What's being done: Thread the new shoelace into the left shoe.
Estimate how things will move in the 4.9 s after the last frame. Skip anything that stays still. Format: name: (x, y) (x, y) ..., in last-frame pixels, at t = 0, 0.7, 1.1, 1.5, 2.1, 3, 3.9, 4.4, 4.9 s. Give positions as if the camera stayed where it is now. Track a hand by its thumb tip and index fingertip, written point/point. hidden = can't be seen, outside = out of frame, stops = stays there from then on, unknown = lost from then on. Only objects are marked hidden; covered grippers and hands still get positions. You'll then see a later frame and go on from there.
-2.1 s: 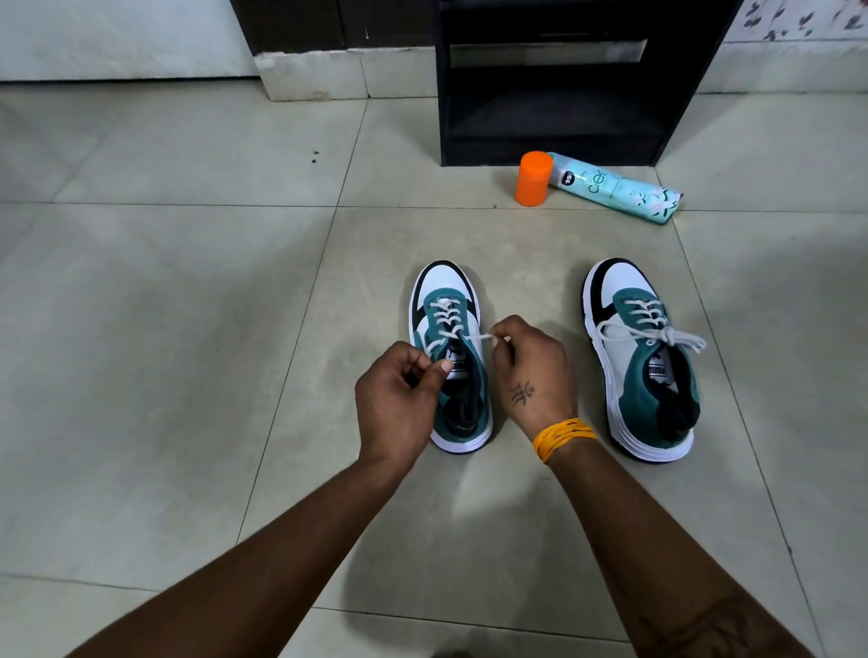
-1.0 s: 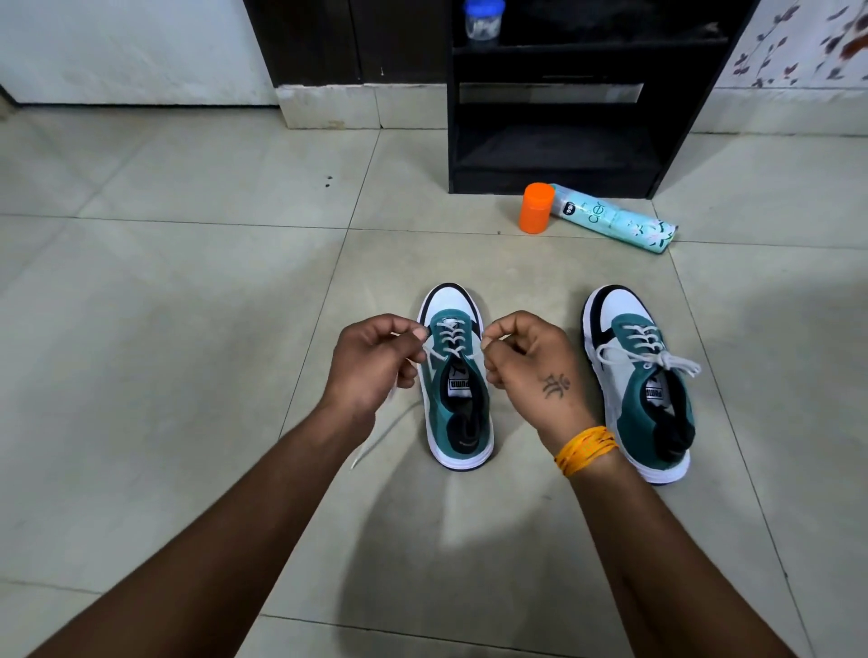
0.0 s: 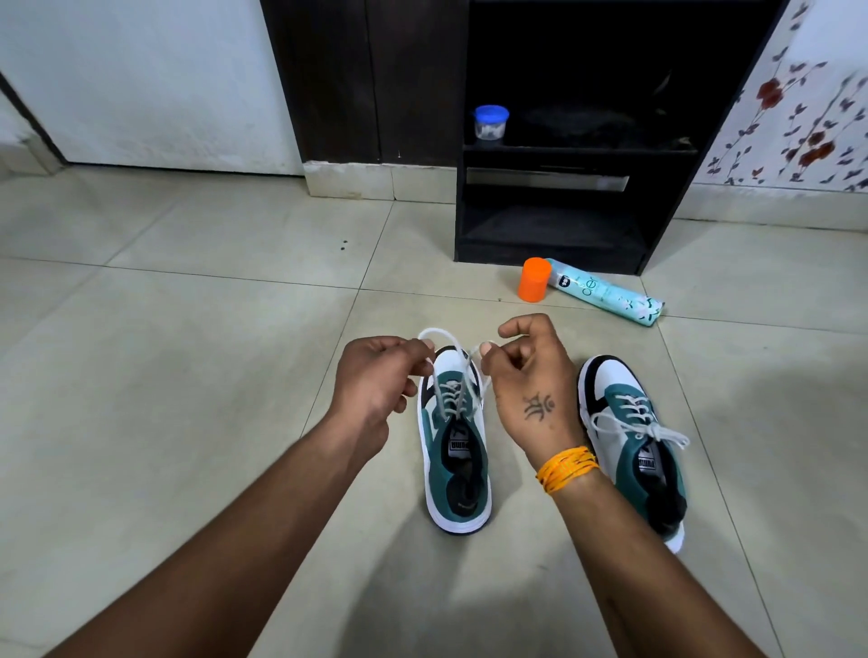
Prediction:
white shoelace: (454, 387) (452, 386) (453, 380) (450, 381) (452, 384) (455, 403) (459, 415) (458, 417) (457, 404)
left hand: (425, 344)/(427, 362) (438, 344)/(450, 348) (442, 372)/(447, 373) (449, 368)/(447, 365) (445, 366)/(446, 380) (409, 421)/(420, 403) (434, 414)/(439, 416) (425, 414)/(427, 412) (427, 364)/(442, 372)
right hand: (489, 344)/(500, 337) (448, 359)/(450, 368) (462, 355)/(460, 362) (456, 376)/(449, 372) (455, 386)/(459, 388) (492, 421)/(487, 409) (481, 421)/(477, 420) (490, 425)/(487, 423) (492, 381)/(479, 377)

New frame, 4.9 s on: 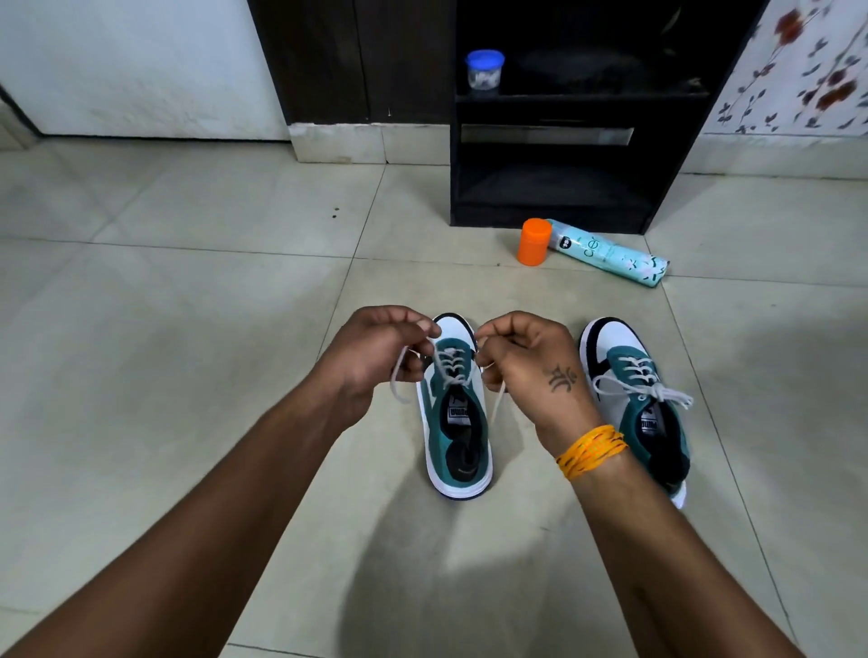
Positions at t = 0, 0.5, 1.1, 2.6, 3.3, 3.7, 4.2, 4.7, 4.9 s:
white shoelace: (454, 369) (454, 352) (452, 320) (455, 368) (453, 377) (454, 378) (454, 378) (454, 378) (445, 375)
left hand: (422, 328)/(438, 337) (428, 326)/(448, 301) (442, 262)/(443, 272) (425, 287)/(426, 292) (420, 354)/(410, 389) (424, 376)/(426, 376) (407, 350)/(405, 374) (422, 371)/(418, 394) (442, 375)/(446, 381)
right hand: (489, 344)/(476, 341) (489, 315)/(464, 300) (473, 272)/(470, 270) (497, 301)/(494, 313) (501, 380)/(513, 428) (489, 396)/(491, 400) (491, 357)/(481, 350) (487, 366)/(479, 366) (473, 384)/(460, 387)

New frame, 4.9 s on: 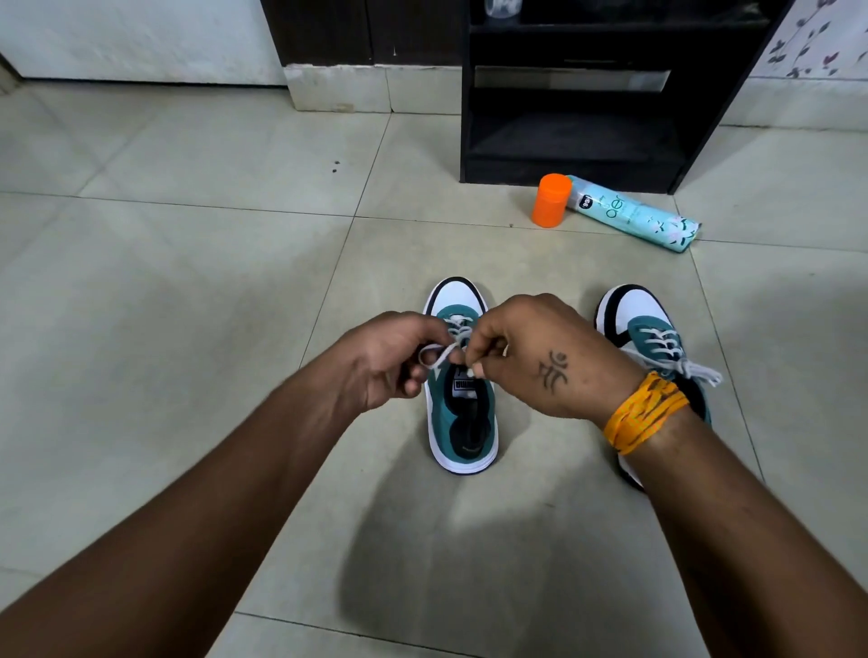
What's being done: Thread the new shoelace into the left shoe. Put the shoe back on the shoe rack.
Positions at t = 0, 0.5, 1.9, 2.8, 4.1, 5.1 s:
teal and white sneaker: (460, 376) (460, 376) (460, 376) (460, 376) (483, 363) (486, 231)
teal and white sneaker: (665, 368) (665, 368) (665, 368) (665, 368) (673, 396) (590, 216)
white shoelace: (450, 347) (454, 343) (461, 342) (463, 354) (481, 339) (475, 209)
left hand: (447, 347)/(451, 353) (451, 344)/(458, 357) (459, 346)/(460, 347) (424, 352)/(433, 352) (475, 369)/(455, 364) (454, 227)/(453, 230)
right hand: (481, 358)/(466, 361) (468, 326)/(466, 330) (474, 349)/(476, 335) (520, 366)/(504, 351) (675, 397)/(701, 397) (621, 232)/(618, 235)

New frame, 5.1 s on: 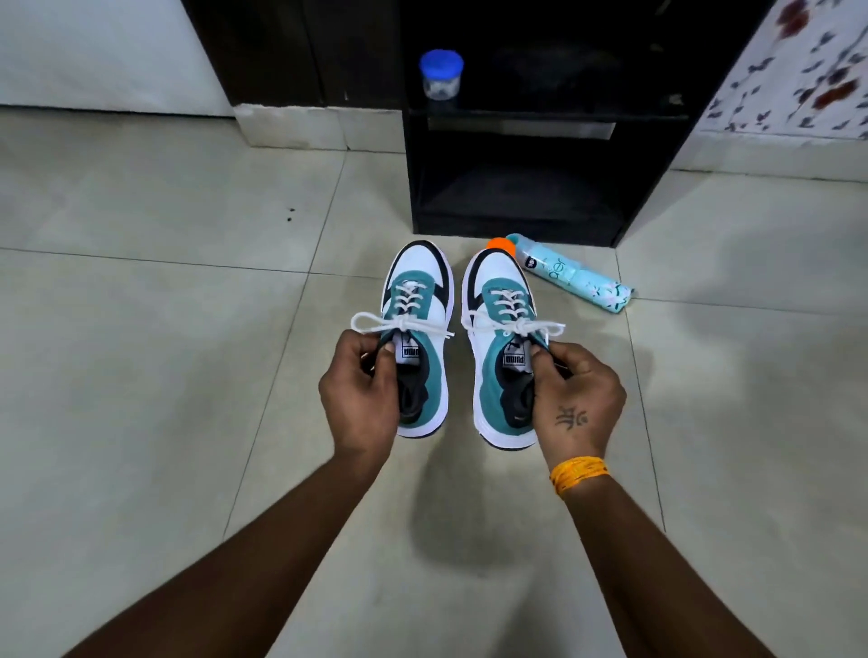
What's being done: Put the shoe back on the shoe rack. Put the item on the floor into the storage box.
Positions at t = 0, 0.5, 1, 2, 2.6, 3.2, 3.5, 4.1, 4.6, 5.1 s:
teal and white sneaker: (416, 339) (351, 131) hidden outside outside outside stops
teal and white sneaker: (502, 346) (557, 128) hidden outside outside outside stops
white shoelace: (404, 322) outside hidden outside outside stops
small bottle with orange cap: (502, 247) (502, 247) (502, 247) (502, 247) (502, 247) (502, 247) (502, 247) (498, 254) (501, 263) (631, 170)
light blue air freshener can: (571, 274) (571, 274) (571, 274) (571, 274) (571, 274) (571, 274) (571, 274) (553, 266) (547, 283) (690, 210)
left hand: (384, 341)/(383, 343) (246, 52)/(240, 58) unknown
right hand: (538, 344)/(536, 346) (682, 87)/(697, 43) unknown

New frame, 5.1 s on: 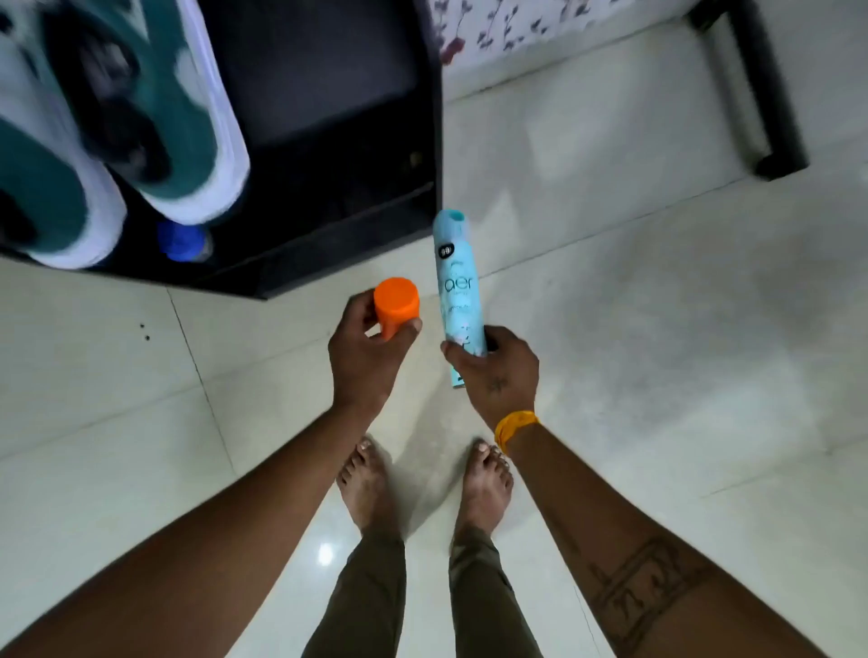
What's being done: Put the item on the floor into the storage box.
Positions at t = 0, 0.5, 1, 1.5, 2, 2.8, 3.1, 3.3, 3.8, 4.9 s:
small bottle with orange cap: (396, 307) outside hidden hidden hidden hidden hidden hidden hidden hidden
right hand: (445, 344)/(465, 342) outside unknown

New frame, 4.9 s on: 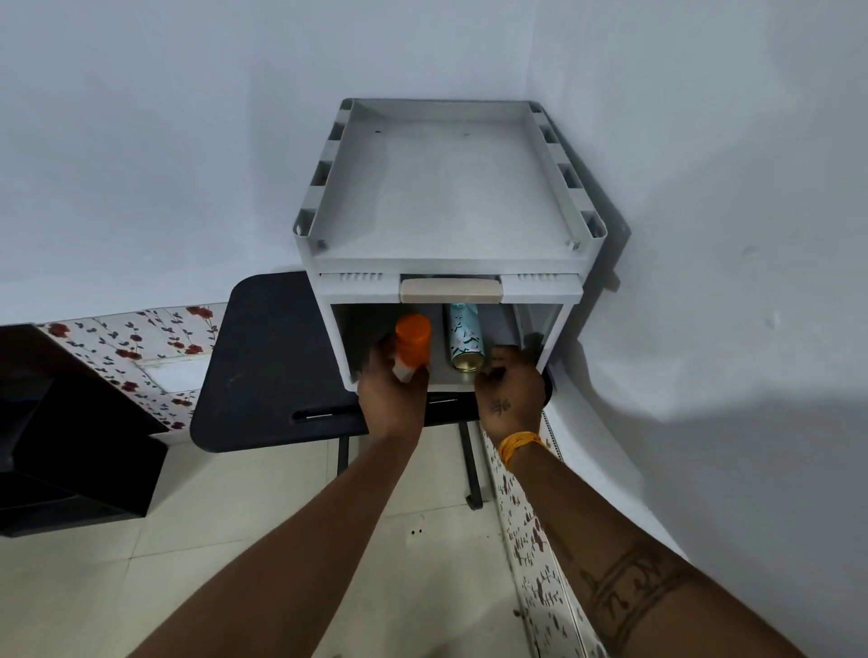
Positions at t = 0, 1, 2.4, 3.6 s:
white ribbed storage box door: (450, 289) (448, 290) (459, 350) (441, 335)
left hand: (425, 368)/(398, 343) (372, 256)/(366, 232) (367, 276)/(368, 250) (392, 398)/(358, 370)
right hand: (478, 375)/(483, 359) (449, 303)/(436, 276) (430, 454)/(439, 428) (485, 397)/(514, 375)

